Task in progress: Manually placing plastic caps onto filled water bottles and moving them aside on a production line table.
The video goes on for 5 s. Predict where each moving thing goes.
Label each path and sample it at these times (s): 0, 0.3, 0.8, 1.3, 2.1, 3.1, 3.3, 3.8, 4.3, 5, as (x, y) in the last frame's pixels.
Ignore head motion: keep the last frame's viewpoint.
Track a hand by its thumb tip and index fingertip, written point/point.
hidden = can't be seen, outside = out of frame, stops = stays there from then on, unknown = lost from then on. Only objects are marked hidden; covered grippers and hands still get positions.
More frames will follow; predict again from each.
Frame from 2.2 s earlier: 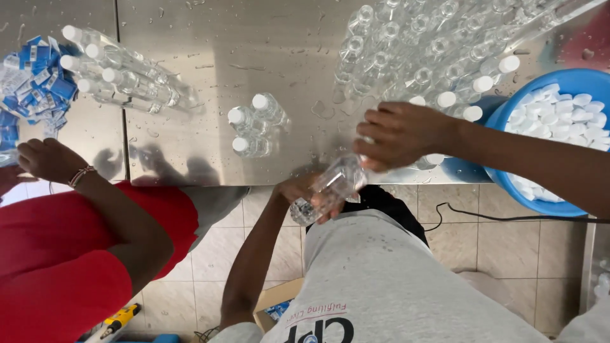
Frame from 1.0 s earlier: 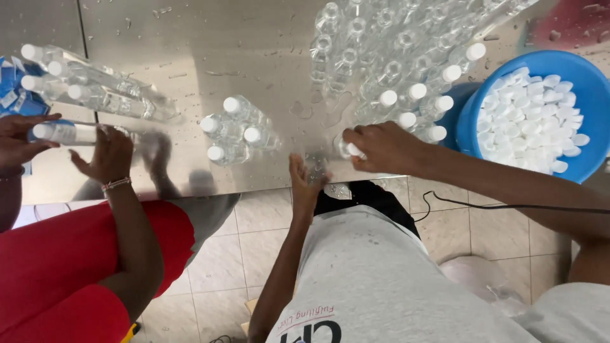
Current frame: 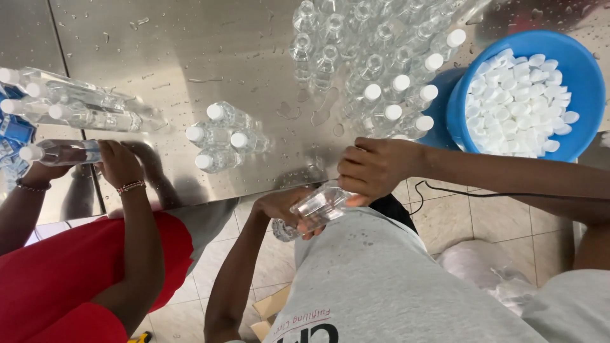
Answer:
clear capped water bottle: (232, 117) (232, 117) (232, 117) (232, 117) (232, 117) (232, 117) (224, 114) (193, 58) stops
clear capped water bottle: (212, 135) (212, 135) (212, 135) (212, 135) (212, 135) (212, 135) (205, 129) (170, 74) stops
clear capped water bottle: (221, 160) (221, 160) (221, 160) (221, 160) (221, 160) (221, 160) (212, 153) (180, 101) stops
clear capped water bottle: (253, 142) (253, 142) (253, 142) (253, 142) (253, 142) (253, 142) (244, 132) (212, 82) stops
clear capped water bottle: (315, 210) (312, 162) (257, 174) (250, 165) (250, 165) (250, 165) (242, 154) (213, 109) stops
clear capped water bottle: (358, 103) (358, 103) (352, 117) (345, 134) (335, 161) (242, 185) (223, 172) (193, 126) stops
clear capped water bottle: (376, 121) (376, 121) (376, 121) (376, 121) (376, 121) (376, 121) (376, 121) (376, 121) (349, 145) (305, 183)
left hand: (304, 228)/(331, 212) (311, 184)/(300, 154) (279, 165)/(243, 169) (297, 179)/(270, 190) (339, 187)/(329, 148) (266, 181)/(225, 182) (254, 164)/(206, 163) (224, 123)/(163, 119) (326, 163)/(299, 128) (309, 205)/(322, 175)
right hand: (346, 201)/(349, 175) (329, 138)/(349, 149) (370, 99)/(378, 83) (353, 141)/(353, 124) (354, 134)/(380, 144) (263, 184)/(262, 120) (248, 176)/(254, 108) (237, 129)/(232, 73) (375, 126)/(385, 114) (336, 176)/(337, 157)

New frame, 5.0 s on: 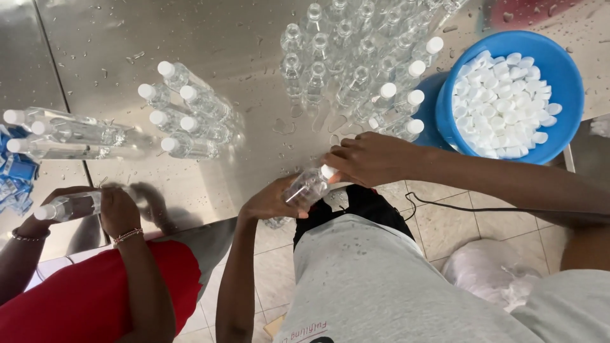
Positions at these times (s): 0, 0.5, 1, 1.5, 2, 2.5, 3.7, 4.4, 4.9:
clear capped water bottle: (303, 191) (303, 176) (303, 191) (262, 167) (214, 164) stops
clear capped water bottle: (372, 103) (372, 103) (372, 103) (372, 103) (365, 108) (313, 188) (296, 200) (232, 139) (236, 138)
clear capped water bottle: (377, 146) (377, 146) (377, 146) (377, 146) (377, 146) (377, 146) (377, 146) (377, 146) (347, 163)
left hand: (309, 213)/(319, 182) (304, 191)/(292, 162) (310, 214)/(293, 183) (266, 164)/(244, 161) (234, 157)/(195, 174) (321, 212)/(321, 173) (304, 214)/(312, 195) (253, 135)/(219, 144) (356, 193)/(341, 150)
right hand: (332, 181)/(331, 163) (324, 148)/(348, 154) (315, 164)/(335, 171) (318, 139)/(333, 156) (372, 112)/(372, 97) (333, 172)/(323, 152) (326, 168)/(333, 160) (389, 154)/(390, 139) (362, 154)/(356, 140)

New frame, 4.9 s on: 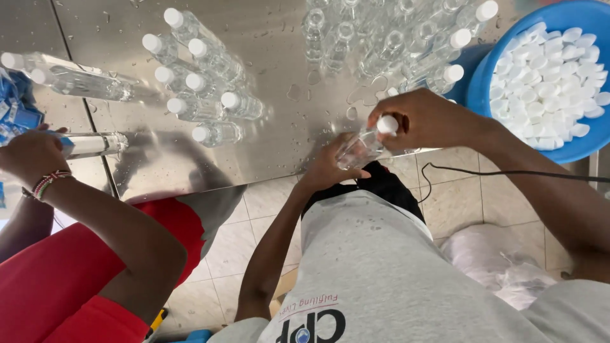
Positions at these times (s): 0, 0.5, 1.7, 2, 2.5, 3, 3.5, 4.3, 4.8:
clear capped water bottle: (363, 146) (309, 133) (308, 149) (251, 155) (240, 145) stops
clear capped water bottle: (419, 114) (419, 114) (419, 114) (419, 114) (405, 133) (319, 140) (321, 148) (311, 191) (322, 151)
left hand: (368, 178)/(357, 129) (318, 152)/(317, 130) (299, 163)/(301, 136) (276, 155)/(235, 155) (301, 163)/(272, 163) (329, 155)/(331, 146) (323, 179)/(325, 160) (293, 206)/(325, 210) (319, 162)/(305, 141)
right hand: (380, 139)/(375, 122) (336, 93)/(320, 84) (336, 136)/(347, 146) (391, 126)/(399, 124) (404, 148)/(408, 130) (365, 100)/(359, 83) (346, 111)/(355, 116) (351, 166)/(365, 154) (365, 123)/(380, 153)

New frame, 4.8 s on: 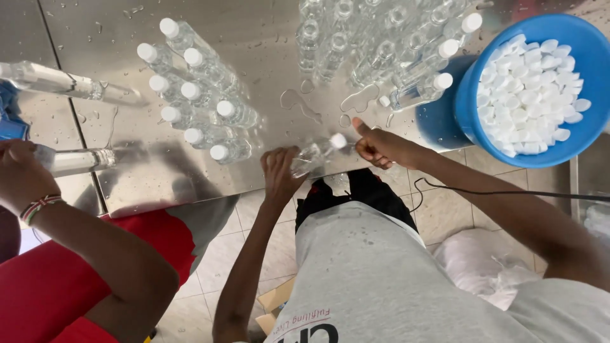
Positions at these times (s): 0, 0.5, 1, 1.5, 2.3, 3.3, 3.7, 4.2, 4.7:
clear capped water bottle: (176, 91) (176, 91) (176, 91) (176, 91) (176, 91) (162, 86) stops
clear capped water bottle: (208, 98) (208, 98) (208, 98) (208, 98) (208, 98) (193, 81) stops
clear capped water bottle: (191, 118) (191, 118) (191, 118) (191, 118) (191, 118) (133, 98) stops
clear capped water bottle: (212, 136) (212, 136) (212, 136) (212, 136) (212, 136) (161, 113) stops
clear capped water bottle: (240, 114) (240, 114) (240, 114) (240, 114) (240, 114) (226, 90) stops
clear capped water bottle: (234, 151) (234, 151) (234, 151) (234, 151) (234, 151) (197, 108) stops
clear capped water bottle: (315, 155) (269, 137) (269, 138) (269, 138) (269, 138) (231, 115) stops
clear capped water bottle: (417, 92) (421, 94) (394, 141) (334, 159) (336, 171) (186, 134) stops
clear capped water bottle: (423, 65) (423, 65) (423, 65) (423, 65) (423, 65) (423, 65) (425, 70) (384, 139) (330, 146)
left hand: (312, 167)/(298, 146) (293, 139)/(256, 141) (382, 189)/(375, 126) (327, 186)/(336, 163) (318, 185)/(321, 158) (215, 122)/(168, 140) (272, 151)/(258, 148) (386, 168)/(378, 122) (338, 156)/(338, 140)
right hand: (357, 127)/(372, 156) (434, 96)/(435, 78) (410, 151)/(411, 126) (393, 159)/(387, 148) (353, 147)/(374, 160) (249, 133)/(250, 77) (434, 61)/(452, 48) (401, 128)/(403, 106) (372, 104)/(357, 97)

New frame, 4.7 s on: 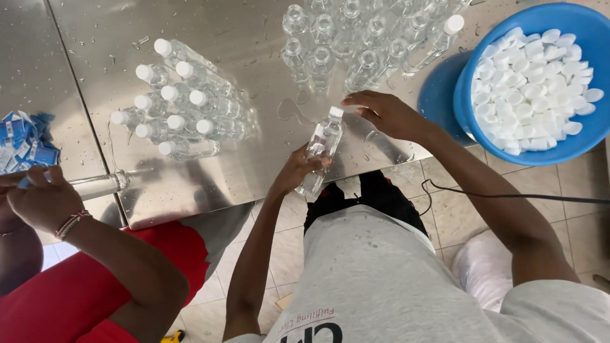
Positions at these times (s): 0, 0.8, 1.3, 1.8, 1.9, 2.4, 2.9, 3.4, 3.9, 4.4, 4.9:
clear capped water bottle: (321, 152) (320, 152) (337, 159) (309, 157) (269, 158) (206, 163) stops
clear capped water bottle: (430, 48) (430, 48) (430, 48) (430, 48) (430, 48) (429, 55) (318, 150) (306, 189) (296, 202) (260, 166) (239, 172)
left hand: (329, 162)/(330, 146) (326, 179)/(327, 146) (336, 183)/(330, 148) (309, 174)/(298, 145) (291, 172)/(264, 151) (232, 157)/(194, 176) (335, 180)/(325, 142) (316, 212)/(323, 172) (306, 220)/(317, 205) (285, 175)/(255, 165) (263, 165)/(227, 186)
right hand: (357, 109)/(343, 103) (344, 130)/(340, 117) (361, 129)/(374, 133) (353, 117)/(372, 145) (375, 104)/(382, 116) (410, 67)/(456, 40) (345, 155)/(344, 129) (339, 150)/(360, 155) (340, 165)/(347, 164) (353, 118)/(356, 114) (371, 111)/(370, 92)

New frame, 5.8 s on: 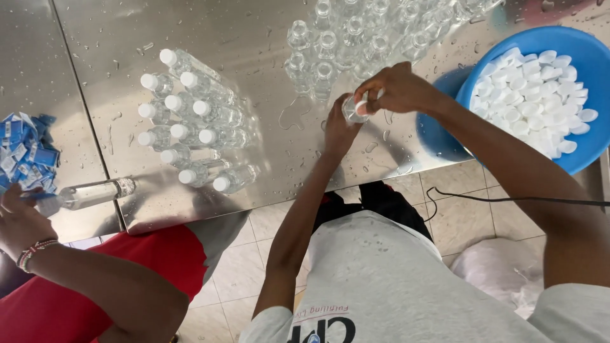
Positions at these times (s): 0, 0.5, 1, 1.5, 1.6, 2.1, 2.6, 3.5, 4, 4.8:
clear water bottle: (354, 110) (335, 113) (309, 171) (343, 248) (346, 243) (336, 176) (329, 160) (338, 190) (321, 166) (249, 144)
white plastic bottle cap: (362, 108) (325, 99) (286, 165) (321, 252) (324, 244) (326, 150) (331, 121) (365, 156) (361, 160) (233, 144)
clear uncapped water bottle: hidden (370, 135) (393, 137) (401, 87) (407, 86) (402, 93) (402, 93) (402, 93) (402, 93) hidden
left hand: (365, 117)/(349, 95) (360, 121)/(342, 113) (336, 174)/(316, 164) (368, 245)/(348, 238) (372, 244)/(350, 234) (362, 187)/(344, 166) (343, 167)/(340, 159) (348, 206)/(348, 173) (318, 165)/(324, 150) (272, 135)/(237, 157)
right hand: (359, 110)/(357, 102) (372, 102)/(367, 85) (382, 133)/(390, 96) (400, 92)/(385, 103) (403, 88)/(389, 103) (402, 131)/(396, 128) (372, 128)/(362, 119) (363, 153)/(366, 157) (353, 150)/(369, 163) (500, 129)/(503, 125)

